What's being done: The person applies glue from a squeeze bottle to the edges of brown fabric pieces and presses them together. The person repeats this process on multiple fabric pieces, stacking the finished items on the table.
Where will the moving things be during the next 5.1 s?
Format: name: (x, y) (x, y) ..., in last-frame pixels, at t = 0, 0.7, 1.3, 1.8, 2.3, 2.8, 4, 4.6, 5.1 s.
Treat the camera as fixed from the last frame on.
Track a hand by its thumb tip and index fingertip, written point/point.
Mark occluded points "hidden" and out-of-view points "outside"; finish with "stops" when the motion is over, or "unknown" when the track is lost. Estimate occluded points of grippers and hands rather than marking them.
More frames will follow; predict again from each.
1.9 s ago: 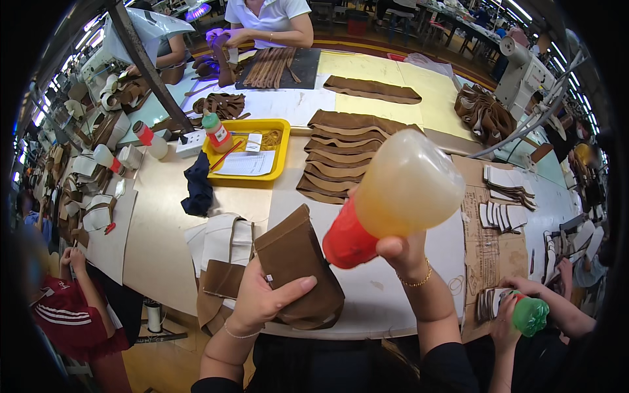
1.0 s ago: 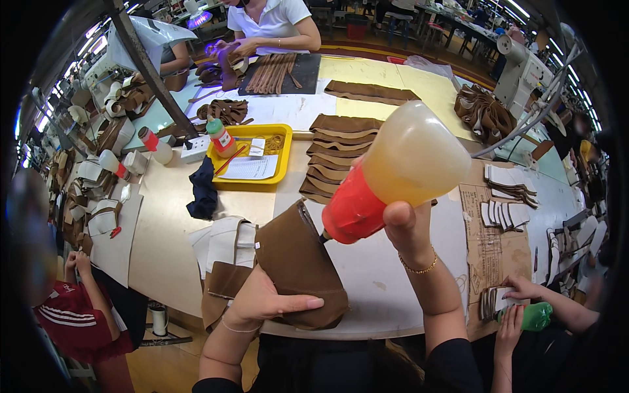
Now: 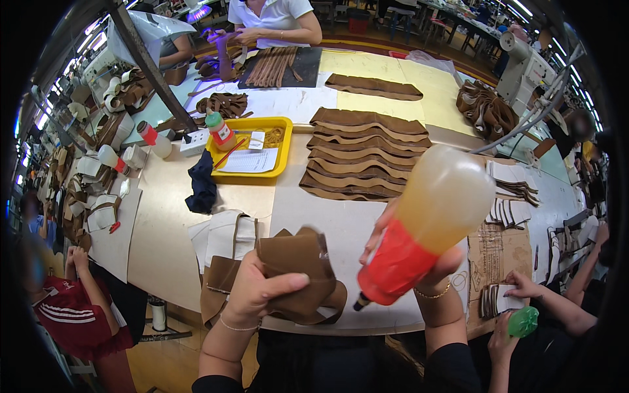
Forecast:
squeeze glue bottle with red top: (425, 228) (410, 162) (415, 203) (423, 237) (417, 231) (438, 230) (422, 176) (398, 198) (402, 227)
left hand: (305, 285)/(304, 244) (312, 318)/(314, 249) (308, 315)/(312, 250) (308, 306)/(313, 248) (309, 305)/(312, 248) unknown
right hand: (461, 261)/(380, 211) (405, 211)/(384, 132) (438, 252)/(379, 175) (449, 292)/(378, 216) (405, 309)/(372, 204) (431, 302)/(388, 199) (433, 214)/(389, 151) (402, 243)/(362, 177) (408, 279)/(365, 205)

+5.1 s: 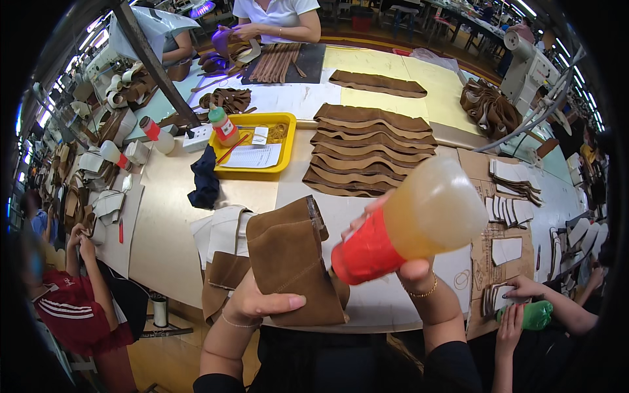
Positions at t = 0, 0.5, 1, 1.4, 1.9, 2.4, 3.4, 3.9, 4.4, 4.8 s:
squeeze glue bottle with red top: (408, 223) (449, 187) (412, 192) (415, 205) (414, 246) (410, 209) (404, 254) (418, 252) (444, 214) (458, 249)
long brown fabric strip: (292, 260) (292, 260) (298, 261) (300, 260) (302, 258) (304, 258) (311, 257) (314, 257) (303, 243) (319, 254)
left hand: (301, 299)/(308, 242) (314, 299)/(310, 240) (321, 304)/(317, 247) (321, 300)/(317, 250) (322, 291)/(318, 244) (324, 291)/(319, 239) (327, 285)/(323, 237) (329, 280)/(326, 231) (318, 262)/(315, 217) (333, 243)/(333, 216)
right hand: (414, 276)/(370, 201) (499, 219)/(412, 160) (407, 242)/(383, 168) (407, 262)/(382, 184) (424, 304)/(371, 226) (422, 250)/(377, 192) (411, 317)/(356, 248) (433, 319)/(369, 244) (465, 208)/(439, 205) (467, 248)/(454, 237)

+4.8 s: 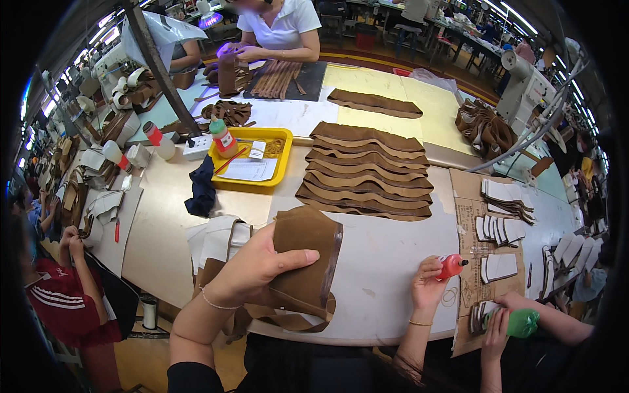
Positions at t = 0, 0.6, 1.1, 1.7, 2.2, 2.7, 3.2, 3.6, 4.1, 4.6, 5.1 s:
long brown fabric strip: (305, 265) (284, 263) (359, 170) (372, 116) (371, 134) (363, 126) stops
left hand: (316, 254)/(319, 230) (264, 247)/(280, 236) (250, 181)/(241, 179) (320, 97)/(316, 93) (330, 120)/(326, 113) (306, 129)/(306, 117) (226, 234)/(227, 232) (249, 282)/(255, 286) (249, 293)/(252, 292) stops
right hand: (455, 266)/(442, 255) (334, 252)/(335, 240) (473, 166)/(467, 142) (439, 122)/(437, 117) (427, 138)/(421, 132) (424, 104)/(406, 94) (420, 177)/(378, 150) outside outside outside outside

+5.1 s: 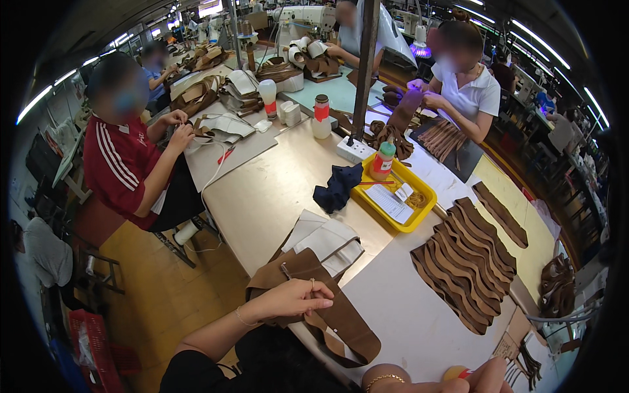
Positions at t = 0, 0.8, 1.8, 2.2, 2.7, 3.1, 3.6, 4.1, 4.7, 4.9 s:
left hand: (331, 303)/(330, 300) (328, 302)/(327, 298) (330, 306)/(328, 301) (335, 297)/(337, 293) (395, 307)/(408, 277) (394, 301)/(403, 278) (380, 291)/(388, 269) (229, 289)/(223, 285) (212, 256)/(228, 263) (239, 234)/(252, 242)
right hand: outside outside/(499, 385) outside/(501, 383) (514, 363)/(517, 315) (488, 352)/(482, 302) (370, 381)/(429, 348) (355, 366)/(408, 334) (374, 356)/(408, 316) (392, 344)/(409, 308) (382, 336)/(402, 308)

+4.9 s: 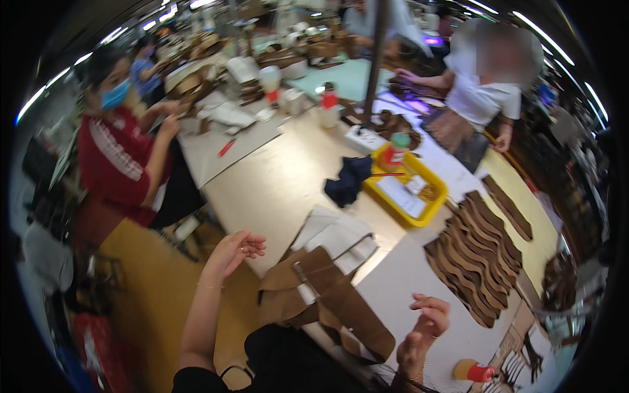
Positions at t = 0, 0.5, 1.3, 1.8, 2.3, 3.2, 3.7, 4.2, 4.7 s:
left hand: (248, 232)/(262, 240) (327, 185)/(318, 183) (334, 182)/(325, 179) (334, 184)/(319, 184) (326, 222)/(313, 233) (302, 279)/(296, 284) (288, 266)/(293, 270) stops
right hand: (408, 339)/(425, 310) (393, 326)/(412, 309) (435, 334)/(453, 325) (505, 353)/(503, 334) (467, 350)/(489, 339) unknown

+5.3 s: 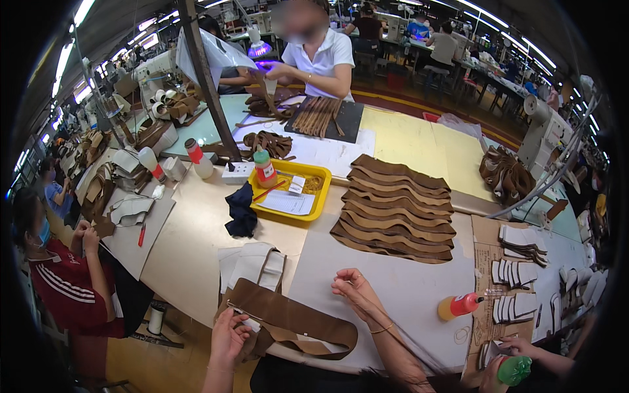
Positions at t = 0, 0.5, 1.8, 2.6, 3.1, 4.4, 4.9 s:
squeeze glue bottle with red top: (457, 307) (457, 307) (457, 307) (457, 307) (446, 298) (452, 259) (438, 243)
long brown fabric strip: (291, 314) (291, 314) (291, 314) (291, 314) (291, 314) (344, 296) (344, 306)
left hand: (227, 310)/(232, 311) (229, 312)/(237, 315) (233, 313)/(234, 314) (229, 310)/(239, 314) (240, 310)/(251, 313) (356, 313)/(357, 286) (359, 326)/(360, 290)
right hand: (332, 284)/(335, 274) (358, 281)/(356, 271) outside (474, 320)/(448, 296) (462, 297)/(444, 288) (469, 290)/(439, 239) (450, 275)/(427, 219)

